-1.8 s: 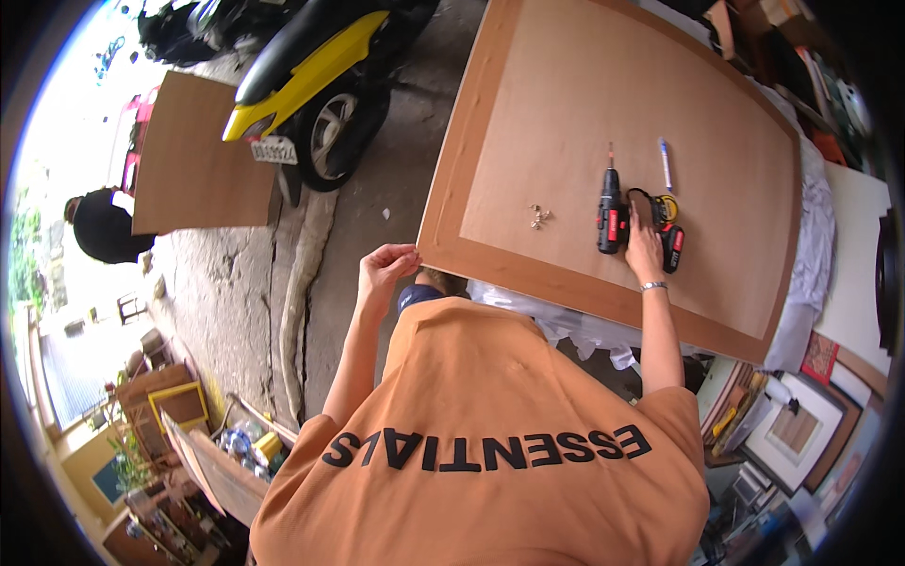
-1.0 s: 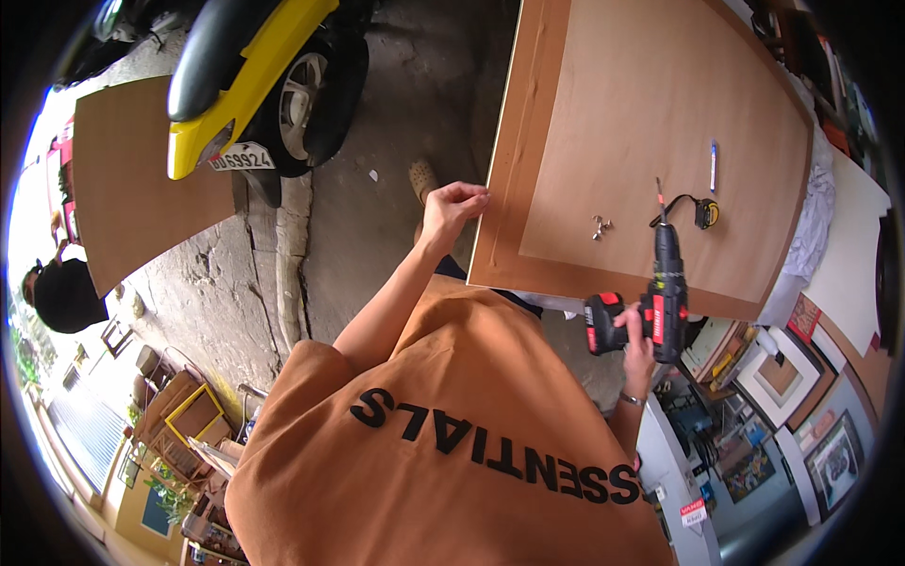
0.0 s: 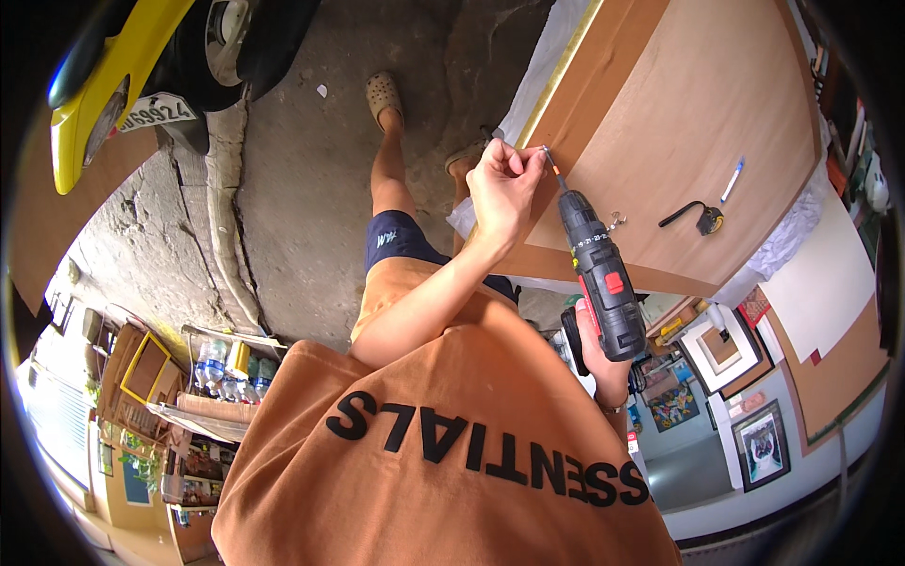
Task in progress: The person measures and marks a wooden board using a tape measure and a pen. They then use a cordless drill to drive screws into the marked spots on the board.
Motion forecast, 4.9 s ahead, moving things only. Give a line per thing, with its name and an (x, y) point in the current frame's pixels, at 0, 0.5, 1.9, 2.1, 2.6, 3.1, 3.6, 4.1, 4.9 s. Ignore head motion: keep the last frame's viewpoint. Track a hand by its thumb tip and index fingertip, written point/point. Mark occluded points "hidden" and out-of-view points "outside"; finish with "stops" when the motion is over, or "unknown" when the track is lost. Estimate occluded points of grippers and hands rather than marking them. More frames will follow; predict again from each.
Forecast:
black and red cordless drill: (602, 283) (607, 278) (610, 279) (611, 280) (616, 270) (625, 269) (645, 267) (632, 267) (633, 269)
right hand: (579, 305)/(587, 297) (584, 303)/(591, 296) (591, 306)/(595, 298) (592, 308)/(595, 300) (596, 300)/(602, 294) (609, 303)/(624, 289) (623, 292)/(623, 278) (614, 299)/(627, 274) (616, 310)/(641, 274)

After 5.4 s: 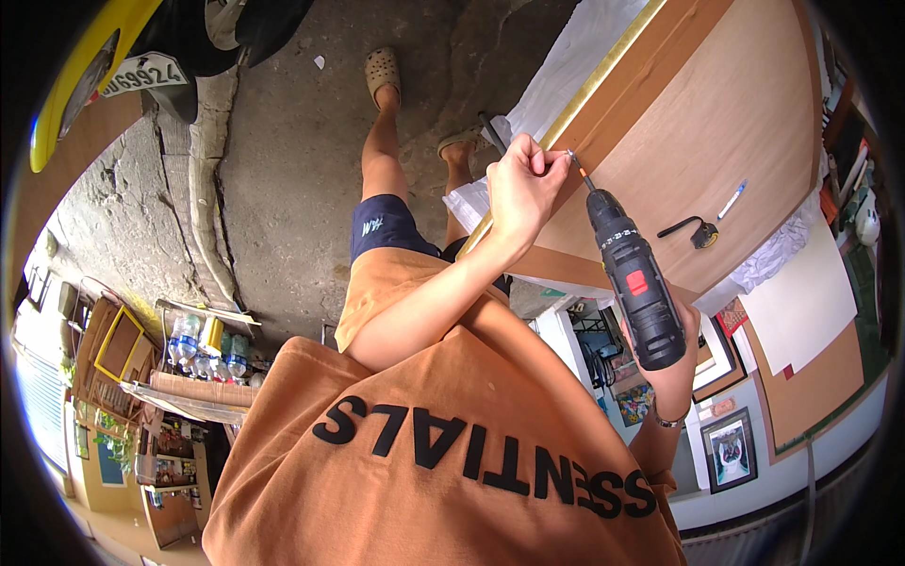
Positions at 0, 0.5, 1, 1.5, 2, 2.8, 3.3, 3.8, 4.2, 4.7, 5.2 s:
left hand: (560, 158)/(533, 172) (564, 162)/(546, 140) (568, 162)/(550, 148) (570, 163)/(549, 148) (571, 162)/(548, 149) (570, 168)/(566, 134) (570, 150)/(579, 143) (559, 159)/(572, 147) stops

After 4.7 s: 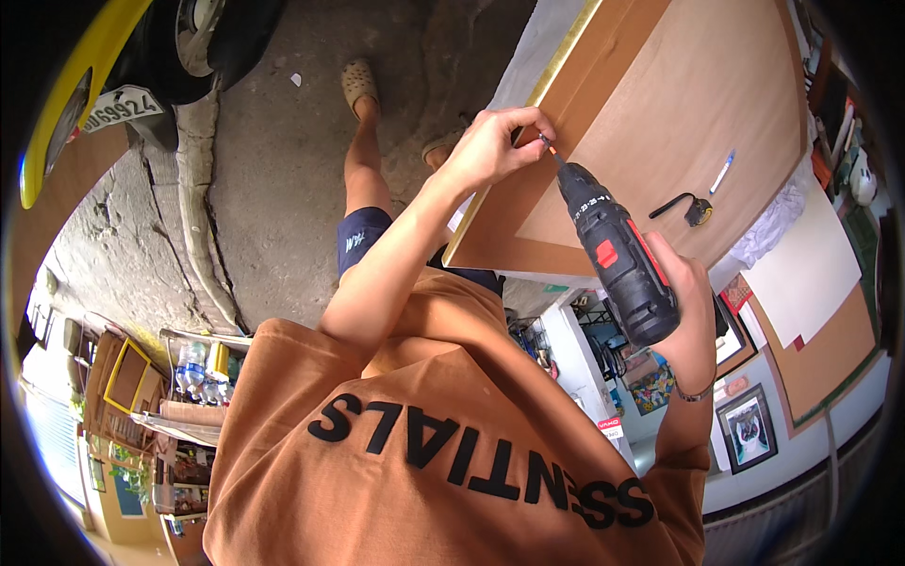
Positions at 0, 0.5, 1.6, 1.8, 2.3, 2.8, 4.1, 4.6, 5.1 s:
black and red cordless drill: (621, 256) (624, 256) (620, 276) (653, 277) (670, 124) stops
small metal ring hanger with screw: hidden hidden hidden hidden hidden hidden (609, 219) (597, 210) (591, 188)
left hand: (537, 144)/(544, 139) (538, 146)/(544, 134) (541, 140)/(521, 120) (543, 141)/(520, 122) (528, 136)/(511, 125) (509, 128)/(496, 102) (605, 219)/(602, 208) (593, 207)/(592, 200) (588, 188)/(580, 180)
right hand: (620, 289)/(646, 265) (622, 289)/(644, 253) (654, 272)/(650, 244) (677, 282)/(681, 237) (654, 137)/(694, 115) (635, 220)/(637, 210) (617, 222)/(615, 219) (604, 206)/(603, 206) (594, 197)/(602, 189)

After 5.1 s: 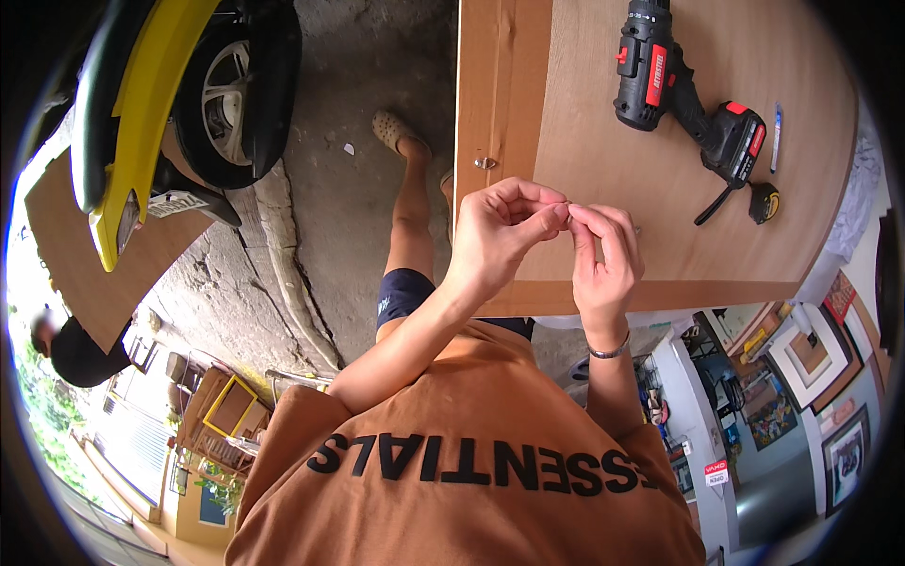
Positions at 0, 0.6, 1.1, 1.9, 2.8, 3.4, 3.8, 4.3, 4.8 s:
black and red cordless drill: (676, 91) (676, 91) (674, 86) (674, 296) (623, 319) (621, 299) (617, 294) (609, 291) (594, 288)
small metal ring hanger with screw: (567, 207) (561, 229) (469, 186) (498, 164) (496, 159) stops
left hand: (560, 207)/(557, 200) (553, 230)/(549, 221) (462, 193)/(460, 182) (491, 176)/(470, 172) (493, 165)/(459, 165) (489, 161)/(457, 167) (489, 161)/(454, 168) (489, 161)/(456, 165) (509, 127)/(507, 117)
right hand: (576, 217)/(578, 205) (565, 222)/(573, 227) (692, 146)/(703, 81) (635, 337)/(642, 325) (609, 350)/(619, 326) (606, 338)/(614, 329) (609, 340)/(630, 307) (619, 330)/(626, 272) (614, 326)/(619, 273)

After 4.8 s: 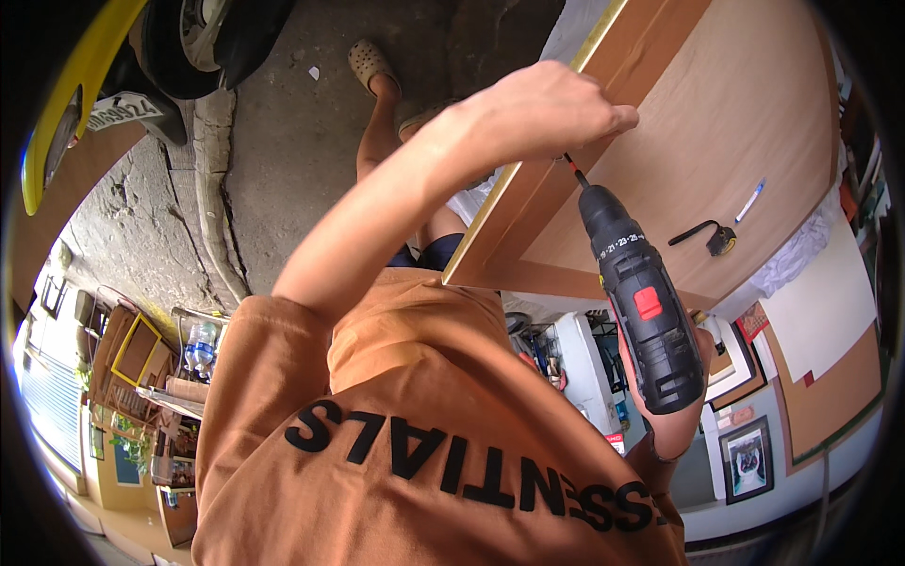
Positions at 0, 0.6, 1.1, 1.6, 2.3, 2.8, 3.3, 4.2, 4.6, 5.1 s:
black and red cordless drill: (643, 303) (638, 303) (632, 305) (633, 306) (636, 304) (634, 303) (636, 301) (716, 263) (696, 168) (697, 166)
left hand: (584, 130)/(590, 122) (546, 151)/(554, 138) (548, 151)/(561, 141) (567, 153)/(532, 97) (564, 151)/(538, 128) (571, 150)/(540, 128) (568, 149)/(538, 129) (561, 173)/(536, 118) (394, 168)/(387, 149) (439, 199)/(438, 184)
right hand: (637, 329)/(652, 291) (628, 332)/(650, 299) (621, 335)/(650, 289) (625, 336)/(652, 289) (628, 330)/(652, 296) (630, 329)/(655, 291) (636, 326)/(661, 290) (714, 273)/(741, 234) (679, 176)/(719, 150) (613, 233)/(616, 234)

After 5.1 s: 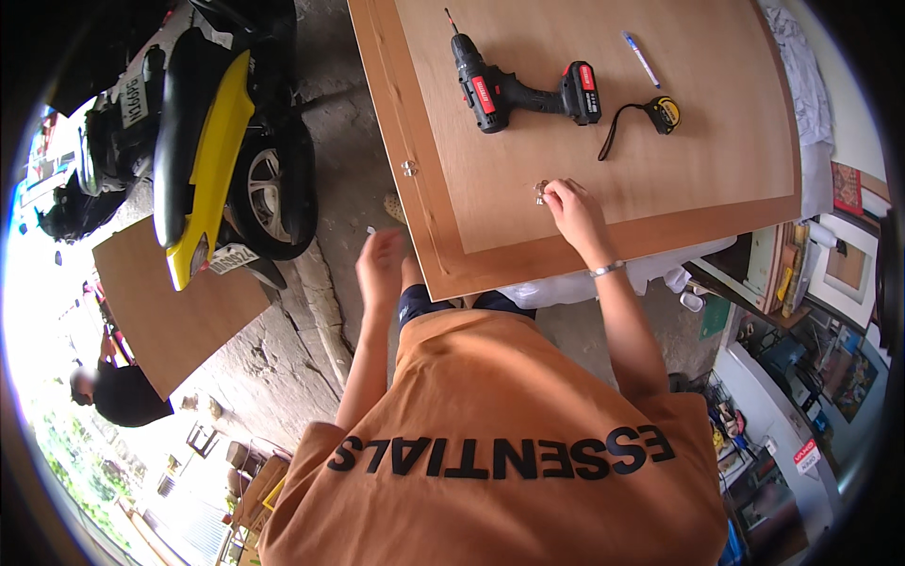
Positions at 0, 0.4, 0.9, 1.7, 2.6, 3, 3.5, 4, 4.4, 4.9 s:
small metal ring hanger with screw: (540, 198) (550, 201) (564, 268) (577, 380) (640, 302) (620, 277) (600, 273) (609, 275) (651, 280) (755, 325)
left hand: (395, 242)/(394, 235) (536, 209)/(540, 200) (538, 224)/(533, 222) (562, 364)/(563, 365) (636, 295)/(631, 287) (620, 272)/(622, 265) (601, 265)/(601, 259) (611, 266)/(608, 257) (642, 281)/(629, 256) (738, 317)/(734, 311)
right hand: (547, 194)/(551, 192) (564, 187)/(564, 187) (586, 284)/(584, 280) (584, 384)/(583, 380) (646, 303)/(645, 297) (628, 281)/(626, 274) (608, 273)/(606, 270) (616, 274)/(617, 271) (650, 261)/(650, 257) (751, 307)/(756, 303)

